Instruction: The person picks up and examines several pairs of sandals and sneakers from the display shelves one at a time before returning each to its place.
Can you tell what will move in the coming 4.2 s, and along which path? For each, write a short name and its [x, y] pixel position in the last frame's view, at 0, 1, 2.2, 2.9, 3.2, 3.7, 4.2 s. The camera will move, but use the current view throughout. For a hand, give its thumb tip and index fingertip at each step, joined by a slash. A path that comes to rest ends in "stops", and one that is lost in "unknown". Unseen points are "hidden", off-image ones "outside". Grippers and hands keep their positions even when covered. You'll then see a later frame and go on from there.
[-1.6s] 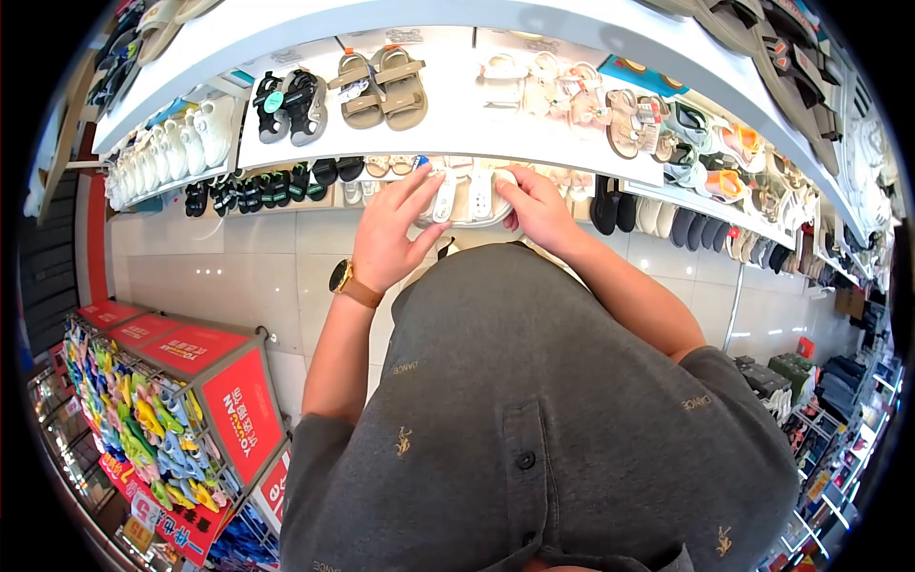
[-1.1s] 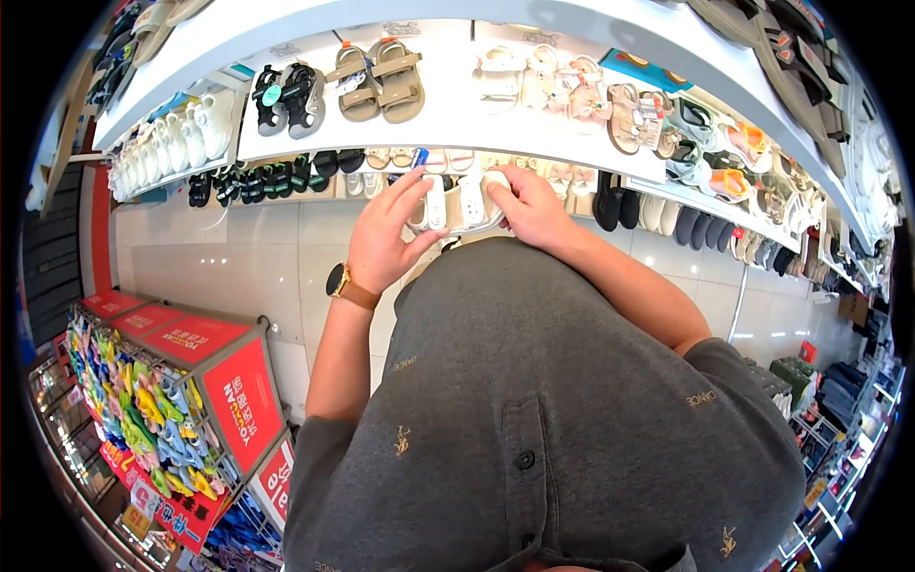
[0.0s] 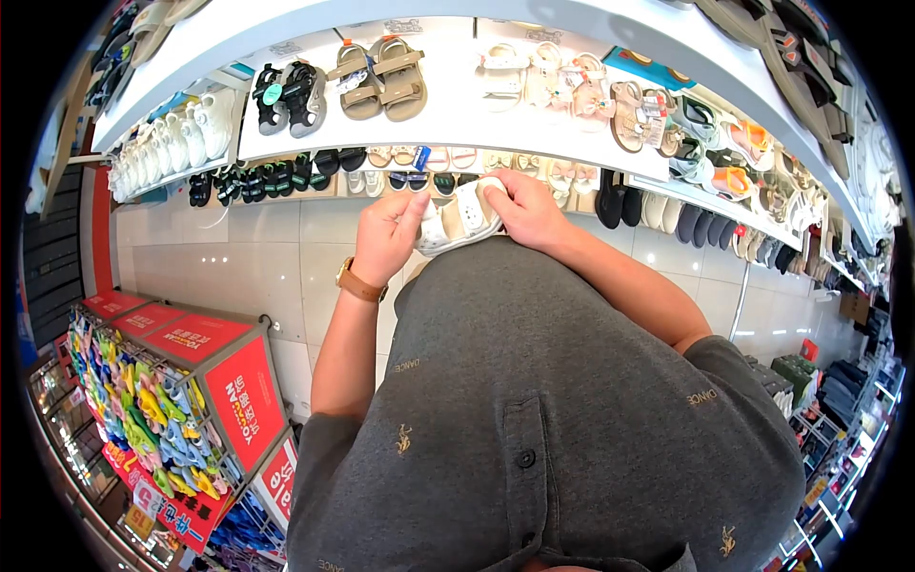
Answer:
cream white strap sandal: [457, 216] [443, 218] [463, 211] [454, 223] [465, 219] [461, 193] [455, 196]
left hand: [426, 197]/[423, 215] [359, 163]/[389, 170] [472, 230]/[468, 188] [434, 183]/[440, 179] [461, 190]/[460, 182] [456, 224]/[433, 181] [435, 210]/[429, 198]
right hand: [487, 190]/[482, 186] [477, 190]/[469, 188] [479, 189]/[471, 180] [480, 197]/[474, 183] [483, 191]/[472, 182] [499, 174]/[487, 176] [484, 189]/[478, 183]

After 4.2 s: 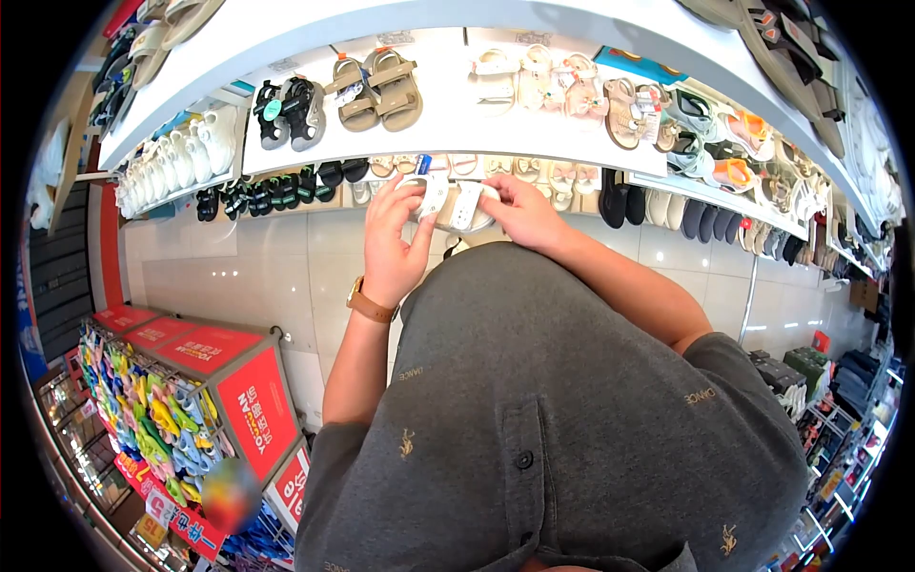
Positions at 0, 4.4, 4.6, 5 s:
cream white strap sandal: [450, 202] [426, 86] stops
tan strap sandal: [393, 90] hidden [327, 179] [257, 202]

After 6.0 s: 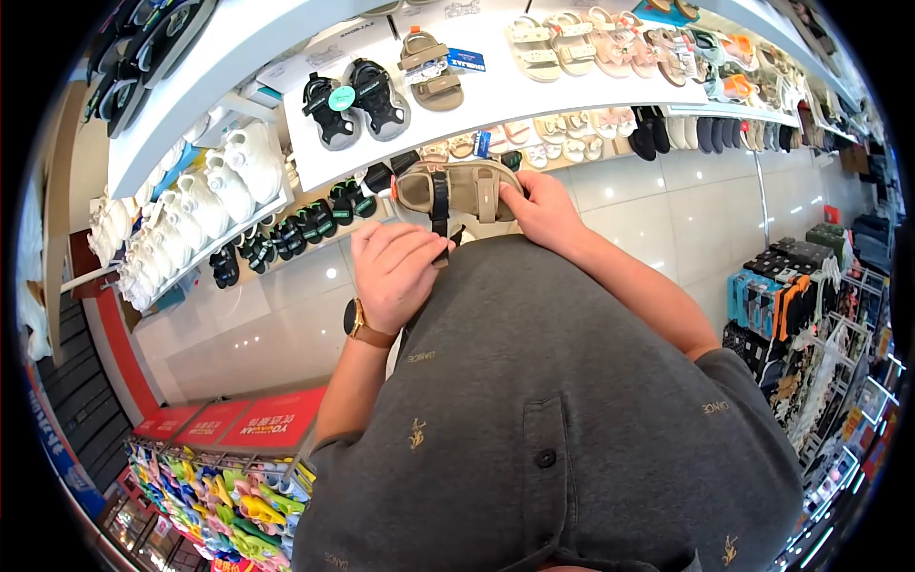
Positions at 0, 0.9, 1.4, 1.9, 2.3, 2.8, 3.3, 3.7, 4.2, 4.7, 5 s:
tan strap sandal: [456, 192] [448, 195] [441, 200] [448, 205] [426, 192] [438, 199] [435, 202] [456, 160] [496, 46] [487, 55] [487, 55]
left hand: [441, 250]/[439, 245] [353, 187]/[366, 167] [420, 223]/[412, 184] [425, 220]/[420, 189] [407, 203]/[399, 181] [415, 214]/[405, 186] [408, 224]/[403, 189] [422, 207]/[423, 177] [421, 215]/[425, 201] [391, 181]/[392, 176] [379, 129]/[391, 133]
right hand: [503, 187]/[513, 202] [497, 191]/[499, 203] [489, 193]/[480, 206] [483, 200]/[484, 187] [495, 204]/[502, 195] [499, 184]/[502, 176] [492, 179]/[484, 182] [508, 171]/[495, 168] [519, 70]/[512, 72] [513, 139]/[508, 139] [527, 183]/[521, 186]

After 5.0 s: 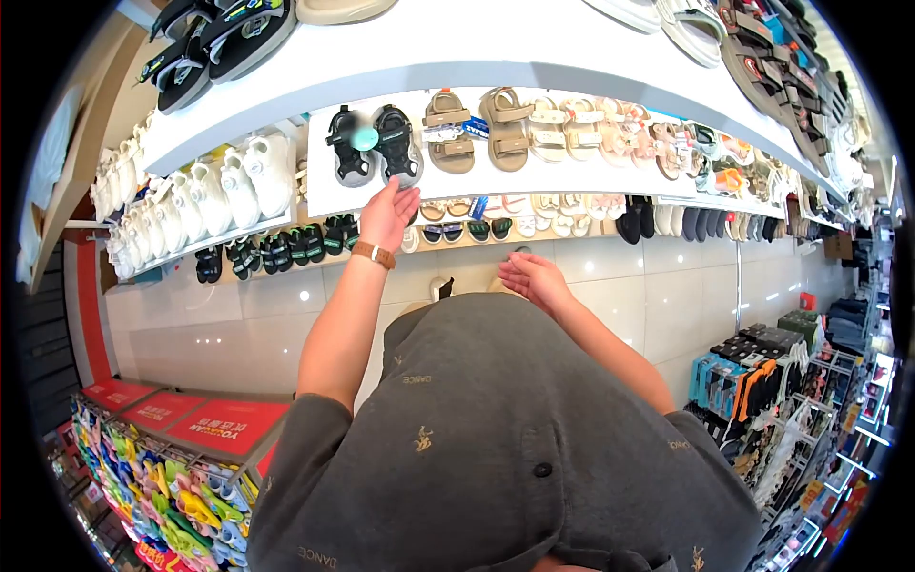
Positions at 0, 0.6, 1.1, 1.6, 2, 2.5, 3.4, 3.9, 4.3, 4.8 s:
black closed-toe sandal: [397, 146] [407, 203] [425, 247] [438, 250] [426, 266] [448, 254] [441, 262] [437, 237] [440, 226] [449, 215]
left hand: [393, 178]/[402, 183] [389, 237]/[401, 238] [384, 251]/[379, 229] [432, 265]/[421, 229] [376, 232]/[392, 231] [435, 272]/[433, 248] [406, 265]/[410, 244] [396, 253]/[415, 250] [419, 254]/[438, 250] [363, 197]/[368, 201]
right hand: [515, 255]/[509, 257] [492, 251]/[487, 245] [450, 242]/[452, 211] [448, 242]/[456, 224] [448, 257]/[457, 227] [455, 249]/[464, 226] [470, 262]/[481, 205] [462, 254]/[455, 235] [450, 251]/[449, 229] [455, 253]/[464, 215]

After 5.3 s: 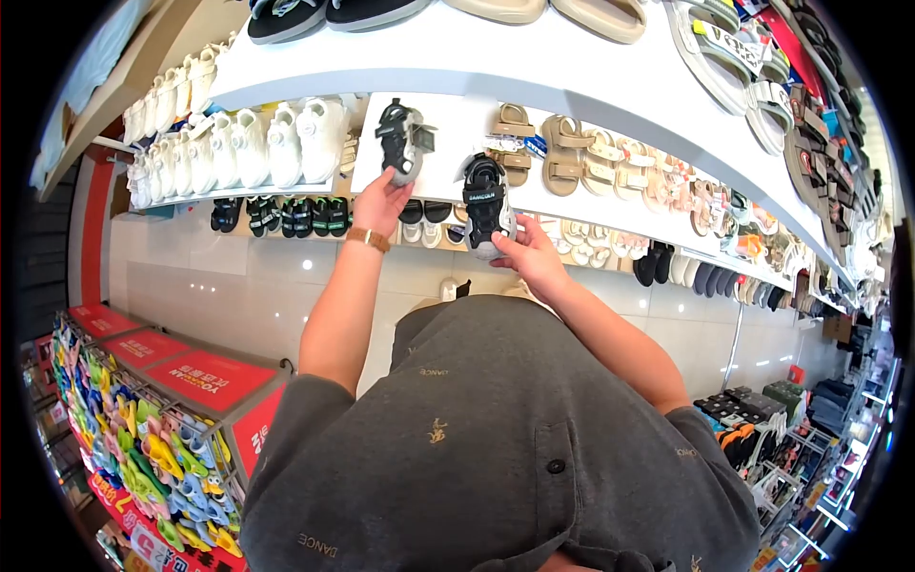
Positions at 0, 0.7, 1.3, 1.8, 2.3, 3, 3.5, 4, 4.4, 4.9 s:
black closed-toe sandal: [488, 204] [446, 140] stops
black closed-toe sandal with tag: [400, 142] [380, 225] [468, 247] [487, 265] [493, 250] [481, 260] [463, 247] [472, 248] [473, 255] [477, 259]
left hand: [391, 169]/[398, 172] [375, 265]/[377, 259] [427, 257]/[427, 227] [474, 271]/[471, 252] [480, 289]/[477, 283] [473, 280]/[472, 236] [448, 256]/[454, 243] [465, 276]/[454, 252] [474, 280]/[461, 245] [460, 274]/[451, 246]
right hand: [495, 235]/[501, 220] [451, 192]/[460, 189] [494, 256]/[498, 207] [496, 264]/[507, 232] [511, 247]/[519, 227] [491, 252]/[502, 226] [489, 250]/[489, 235] [486, 270]/[468, 253] [508, 242]/[509, 231] [504, 251]/[509, 231]

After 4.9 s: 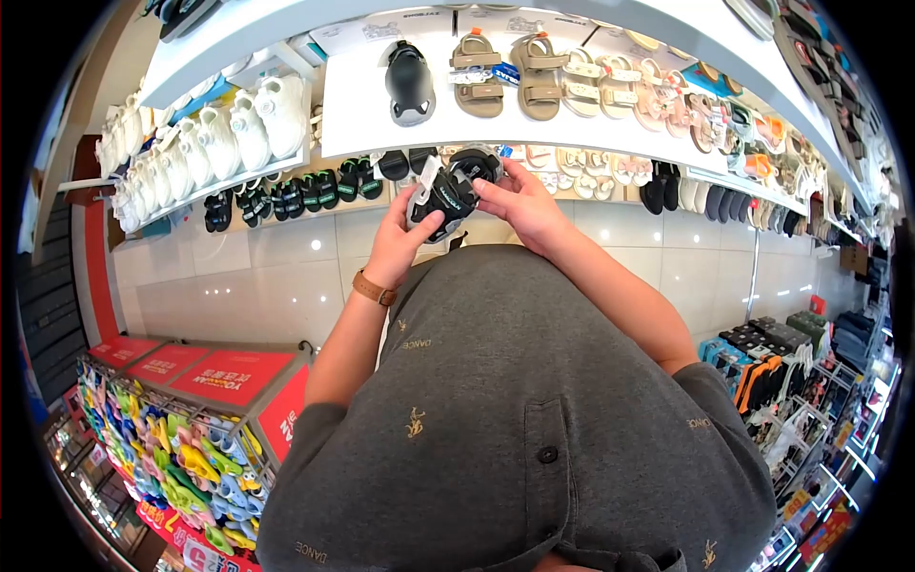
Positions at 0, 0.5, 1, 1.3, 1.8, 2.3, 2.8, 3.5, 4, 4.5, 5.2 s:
black closed-toe sandal with tag: [450, 194] [459, 194] [460, 198] [452, 196] [455, 198] [458, 197] [454, 203] [427, 179] [342, 102] [355, 94] [358, 76]
left hand: [438, 214]/[427, 189] [448, 224]/[427, 192] [452, 229]/[432, 197] [431, 215]/[427, 197] [430, 217]/[432, 199] [434, 219]/[432, 191] [431, 224]/[426, 191] [404, 207]/[413, 189] [336, 129]/[341, 126] [369, 126]/[341, 126] [413, 135]/[399, 91]
right hand: [478, 181]/[486, 161] [482, 182]/[491, 152] [505, 167]/[508, 170] [543, 143]/[528, 150] [509, 154]/[499, 150] [505, 156]/[495, 149] [491, 172]/[484, 169] [473, 196]/[463, 175] [484, 197]/[474, 192] [496, 199]/[490, 199] unknown

